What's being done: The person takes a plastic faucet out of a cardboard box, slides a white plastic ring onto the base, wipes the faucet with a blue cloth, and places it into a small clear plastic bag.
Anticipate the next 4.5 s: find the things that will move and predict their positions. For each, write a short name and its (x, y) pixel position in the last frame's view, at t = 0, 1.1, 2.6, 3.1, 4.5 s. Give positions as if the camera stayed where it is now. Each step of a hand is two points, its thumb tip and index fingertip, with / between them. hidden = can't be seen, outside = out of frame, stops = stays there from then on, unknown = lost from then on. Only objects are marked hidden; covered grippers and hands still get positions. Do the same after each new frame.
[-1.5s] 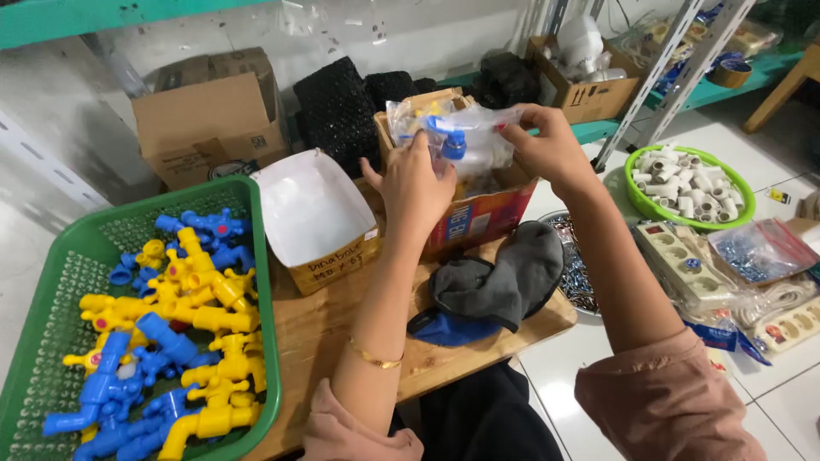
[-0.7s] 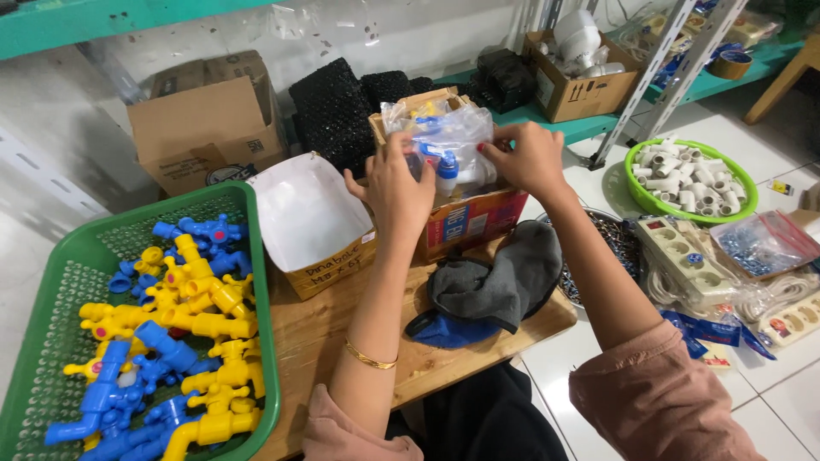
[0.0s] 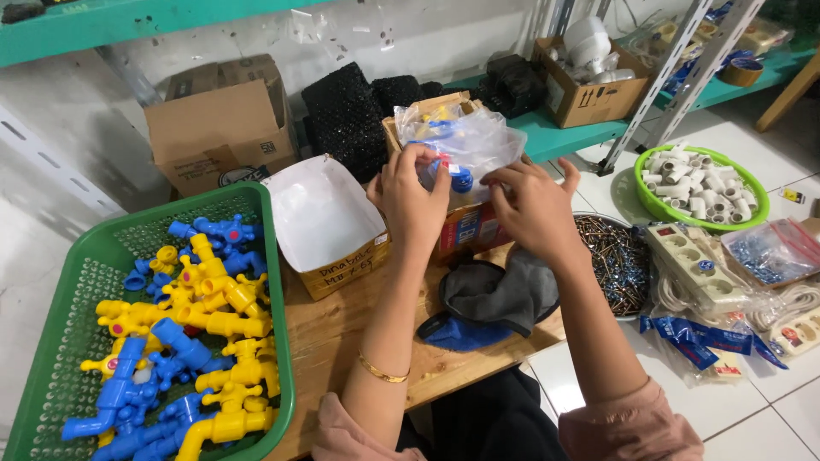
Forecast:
left hand: (443, 171)/(432, 161) (455, 185)/(445, 171) (207, 318)/(186, 288) (179, 301)/(178, 300) (168, 334)/(156, 281)
right hand: (493, 192)/(487, 188) (497, 181)/(494, 175) (195, 317)/(208, 271) (232, 309)/(199, 259) (236, 303)/(205, 285)

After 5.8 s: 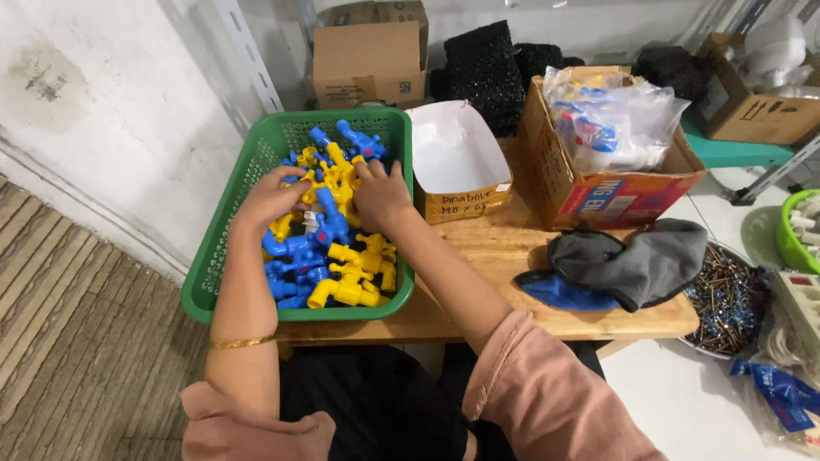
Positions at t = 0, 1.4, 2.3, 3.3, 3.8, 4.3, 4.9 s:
white faucet with red handle: hidden (413, 236) (452, 280) stops
left hand: (307, 183)/(306, 173) (421, 261)/(376, 251) (446, 271)/(445, 282) (448, 283)/(452, 286) stops
right hand: (362, 214)/(362, 199) (456, 231)/(436, 226) (476, 297)/(487, 266) (495, 279)/(475, 252) (485, 282)/(480, 289) (491, 280)/(477, 277) (488, 285)/(480, 263)

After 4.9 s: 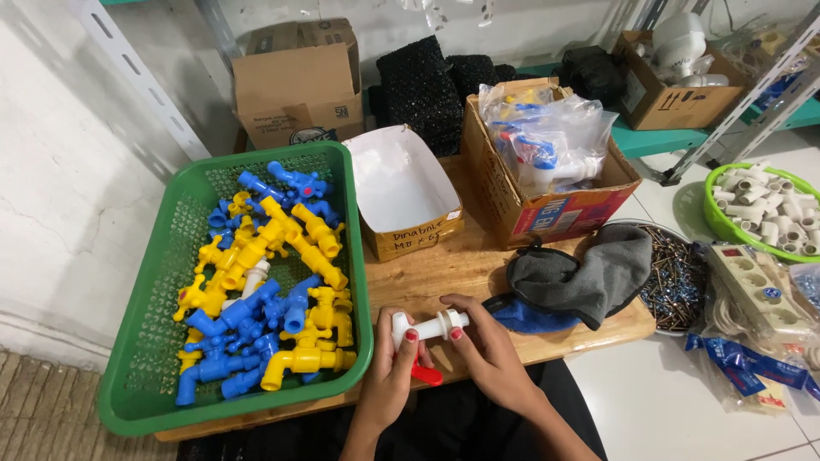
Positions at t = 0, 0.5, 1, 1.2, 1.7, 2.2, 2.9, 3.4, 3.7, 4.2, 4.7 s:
right hand: (453, 328)/(442, 303) (447, 340)/(441, 296) (452, 339)/(446, 306) (456, 319)/(454, 333) (458, 327)/(447, 312) (462, 335)/(448, 311) (467, 326)/(449, 324) (467, 324)/(454, 334) (461, 341)/(452, 317) (465, 319)/(459, 333) (466, 333)/(455, 320)

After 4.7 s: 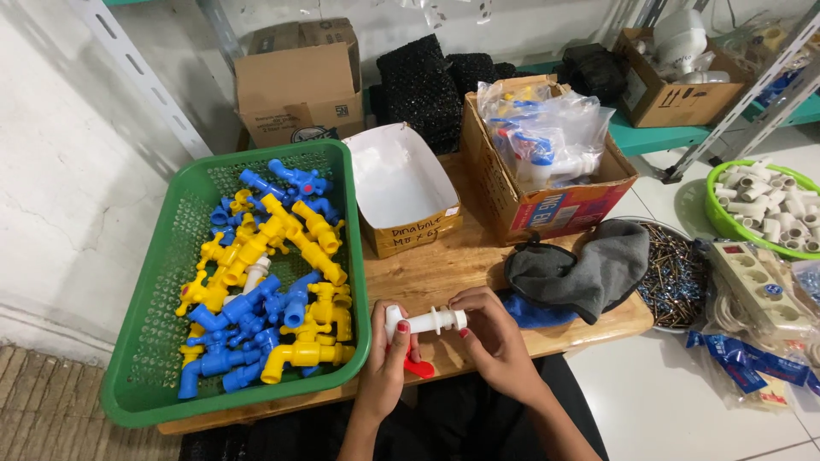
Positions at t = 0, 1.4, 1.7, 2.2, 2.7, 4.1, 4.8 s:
white plastic nut: (460, 319) (451, 292) stops
clear plastic washer ring: (447, 319) (454, 328) (458, 324) (464, 310) hidden hidden hidden
right hand: (461, 325)/(451, 313) (450, 338)/(445, 321) (452, 333)/(442, 316) (463, 319)/(459, 300) (439, 326)/(447, 308) (439, 329)/(445, 308) (455, 346)/(447, 347)

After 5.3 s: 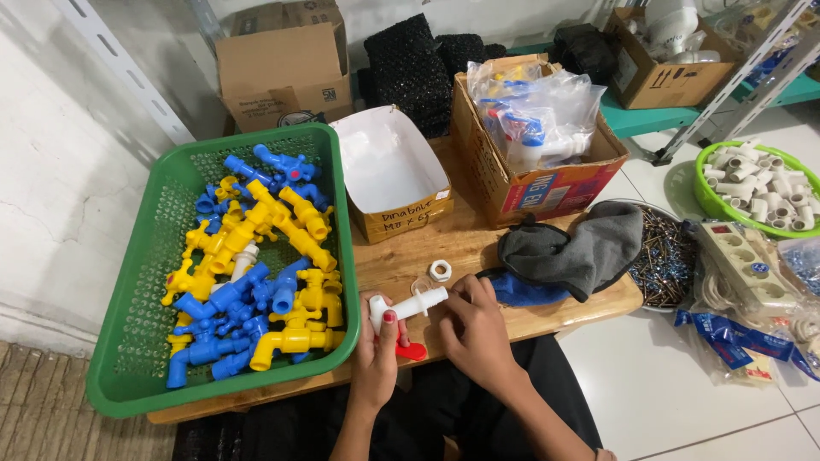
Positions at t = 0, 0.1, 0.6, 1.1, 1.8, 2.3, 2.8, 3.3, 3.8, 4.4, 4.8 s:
gray and blue cloth: (568, 254) (568, 254) (568, 254) (568, 254) (568, 254) (568, 254) (568, 254) (568, 254) (568, 254) (569, 262) (618, 313)
right hand: (449, 315)/(447, 318) (446, 317)/(451, 319) (437, 316)/(425, 301) (434, 314)/(427, 301) (433, 315)/(428, 302) (433, 316)/(427, 302) (433, 315)/(426, 301) (435, 317)/(430, 310) (590, 298)/(578, 251) (599, 303)/(579, 265) (713, 359)/(657, 310)

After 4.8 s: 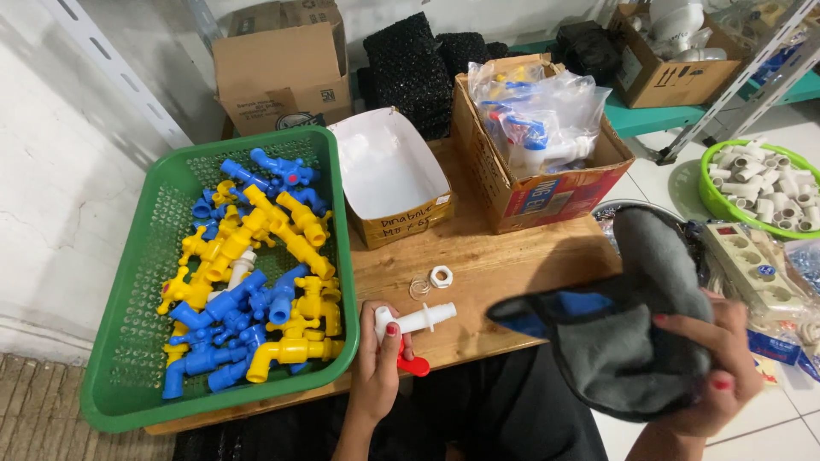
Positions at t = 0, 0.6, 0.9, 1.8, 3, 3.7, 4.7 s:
gray and blue cloth: (624, 327) (614, 397) (492, 381) (463, 357) (473, 374) (473, 372) (467, 379)
left hand: (392, 322)/(398, 323) (391, 323)/(398, 322) (394, 325)/(401, 330) (397, 324)/(402, 328) (416, 341)/(416, 332) (408, 334)/(412, 331) (407, 333)/(407, 328)
right hand: (724, 378)/(664, 323) (684, 396)/(638, 348) (488, 350)/(474, 328) (443, 351)/(442, 323) (451, 307)/(444, 319) (452, 330)/(439, 320) (447, 329)/(435, 325)

